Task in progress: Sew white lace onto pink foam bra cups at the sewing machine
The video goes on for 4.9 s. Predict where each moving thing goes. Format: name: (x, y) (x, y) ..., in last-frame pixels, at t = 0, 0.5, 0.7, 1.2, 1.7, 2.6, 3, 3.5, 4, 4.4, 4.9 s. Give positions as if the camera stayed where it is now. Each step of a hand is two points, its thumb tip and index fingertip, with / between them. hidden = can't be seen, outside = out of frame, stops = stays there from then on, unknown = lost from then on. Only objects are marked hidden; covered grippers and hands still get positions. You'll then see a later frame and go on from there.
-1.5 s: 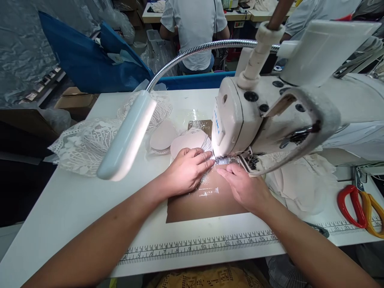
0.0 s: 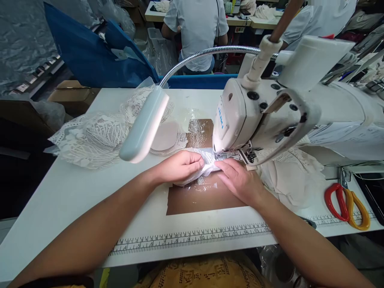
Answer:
pink foam bra cup with white lace: (200, 164) (193, 170) (197, 174) (196, 169) (197, 162) (191, 149) (190, 149) (203, 202) (198, 210) (195, 221) (198, 223)
dark metal thread snips: (309, 222) (309, 222) (309, 222) (309, 222) (309, 222) (309, 222) (275, 205) (281, 213) (251, 204) (219, 187) (214, 189)
left hand: (206, 164)/(196, 173) (206, 169)/(195, 175) (206, 181)/(202, 181) (210, 183)/(215, 176) (208, 177)/(216, 170) (198, 161)/(206, 155) (200, 163)/(203, 151) (197, 220)/(212, 213) (201, 182)/(205, 164) (205, 191)/(202, 191) (199, 195)/(206, 189)
right hand: (223, 173)/(217, 163) (215, 173)/(212, 173) (224, 192)/(220, 192) (229, 195)/(221, 191) (230, 189)/(223, 190) (226, 174)/(214, 162) (267, 204)/(258, 192) (289, 220)/(275, 207) (251, 204)/(236, 189) (214, 187)/(208, 178) (207, 190)/(204, 185)

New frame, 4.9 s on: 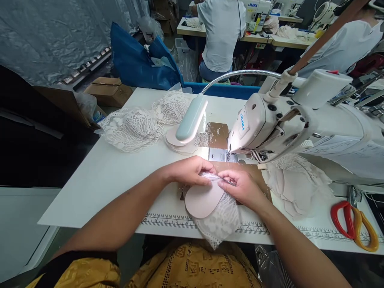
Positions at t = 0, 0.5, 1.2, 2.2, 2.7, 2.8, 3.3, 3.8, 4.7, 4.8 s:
pink foam bra cup with white lace: (211, 205) (216, 200) (222, 203) (225, 208) (247, 216) (248, 217) (243, 212) stops
pink foam bra cup with white lace: (180, 142) (180, 142) (180, 142) (180, 142) (189, 168) (192, 179) (200, 192) (204, 192) (207, 186) (208, 186)
dark metal thread snips: (227, 180) (239, 183) (239, 179) (237, 175) (241, 196) (249, 187) (230, 175) (237, 173) (226, 175) (226, 175)
left hand: (213, 184)/(218, 181) (194, 162)/(198, 162) (220, 179)/(221, 180) unknown
right hand: (219, 182)/(216, 178) (230, 184)/(228, 187) (235, 180)/(228, 179) (228, 180)/(227, 175) (246, 197)/(244, 202) (246, 189)/(241, 190) (222, 177)/(223, 182) (228, 175)/(227, 167) (227, 180)/(223, 166) (227, 180)/(223, 166)

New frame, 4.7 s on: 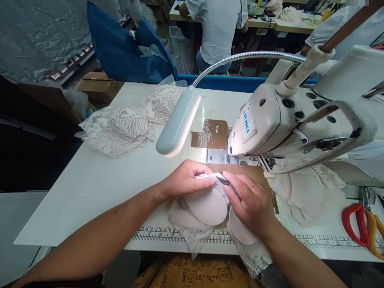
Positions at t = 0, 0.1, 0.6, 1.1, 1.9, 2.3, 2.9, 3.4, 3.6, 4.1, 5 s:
pink foam bra cup with white lace: (203, 209) (203, 209) (204, 210) (204, 210) (200, 211) (199, 212) (199, 212) (204, 207) (205, 205) (207, 205) (210, 213)
dark metal thread snips: (227, 183) (226, 183) (223, 183) (223, 183) (238, 180) (239, 181) (239, 181) (244, 180) (246, 179) (247, 181) (225, 186)
left hand: (217, 182)/(216, 184) (217, 183)/(217, 185) (217, 184)/(215, 186) (218, 186)/(216, 188) (220, 183)/(219, 187) (219, 187)/(219, 187) (217, 186)/(215, 188) (203, 183)/(199, 183) (201, 180)/(201, 180) (208, 176)/(205, 184) (212, 184)/(214, 185)
right hand: (228, 187)/(223, 172) (228, 187)/(223, 173) (225, 188)/(223, 175) (225, 189)/(223, 175) (228, 181)/(229, 192) (228, 181)/(229, 192) (229, 182)/(228, 192) (235, 179)/(236, 190) (237, 178)/(237, 188) (237, 178)/(235, 173) (228, 190)/(224, 173)

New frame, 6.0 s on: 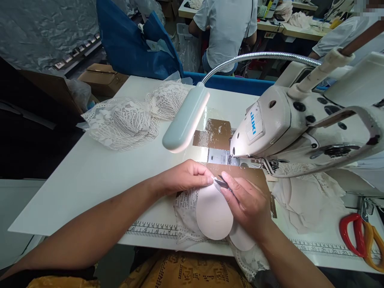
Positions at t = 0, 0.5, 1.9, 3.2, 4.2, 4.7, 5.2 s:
pink foam bra cup with white lace: (209, 213) (206, 211) (202, 207) (204, 206) (205, 211) (205, 216) (200, 212)
dark metal thread snips: (224, 184) (235, 187) (242, 192) (231, 185) (239, 189) (229, 192) (254, 195)
left hand: (216, 182)/(216, 186) (212, 179)/(212, 186) (219, 181)/(215, 184) (218, 180)/(220, 182) (221, 184)/(220, 188) (221, 191)/(220, 195) (218, 187)/(215, 192)
right hand: (226, 188)/(222, 174) (226, 186)/(229, 165) (232, 192)/(230, 172) (230, 185)/(229, 170) (227, 187)/(225, 186) (227, 189)/(225, 192) (241, 196)/(242, 207)

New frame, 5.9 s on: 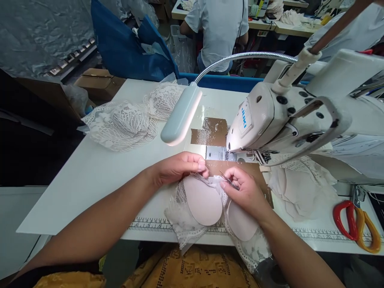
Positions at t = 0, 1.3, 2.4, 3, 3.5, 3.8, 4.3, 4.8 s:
pink foam bra cup with white lace: (199, 204) (195, 198) (213, 183) (213, 166) (212, 158) (208, 153) stops
dark metal thread snips: (230, 182) (213, 168) (268, 184) stops
left hand: (208, 170)/(202, 174) (203, 156)/(202, 160) (217, 187)/(217, 169) (214, 173)/(224, 160) (216, 169)/(223, 165) (225, 167)/(220, 169) (220, 161)/(216, 168) (223, 157)/(214, 165)
right hand: (224, 183)/(228, 185) (206, 170)/(200, 163) (237, 180)/(227, 180) (239, 172)/(228, 166) (237, 179)/(225, 177) (234, 182)/(222, 180) (238, 175)/(226, 172) (235, 175)/(226, 172)

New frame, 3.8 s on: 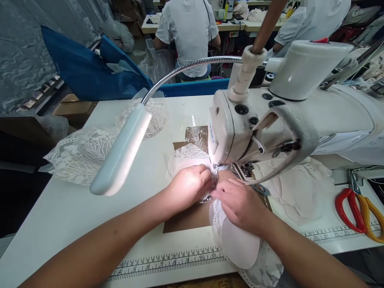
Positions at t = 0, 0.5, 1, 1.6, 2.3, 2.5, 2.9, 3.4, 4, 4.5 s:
pink foam bra cup with white lace: (193, 168) (192, 169) (192, 170) (192, 170) (194, 173) (193, 173) (194, 174) (195, 174) (198, 175) (198, 175)
left hand: (213, 181)/(209, 183) (207, 176)/(204, 184) (208, 171)/(201, 182) (206, 185)/(212, 182) (194, 167)/(187, 165) (184, 167)/(168, 172) (199, 176)/(197, 165) (195, 178)/(195, 171) (195, 181)/(188, 181) (194, 181)/(188, 182)
right hand: (225, 196)/(213, 196) (228, 186)/(217, 184) (225, 187)/(216, 185) (222, 197)/(212, 195) (220, 194)/(211, 192) (212, 204)/(207, 198) (211, 206)/(208, 201) (224, 191)/(214, 189) (229, 186)/(216, 178) (227, 187)/(212, 176)

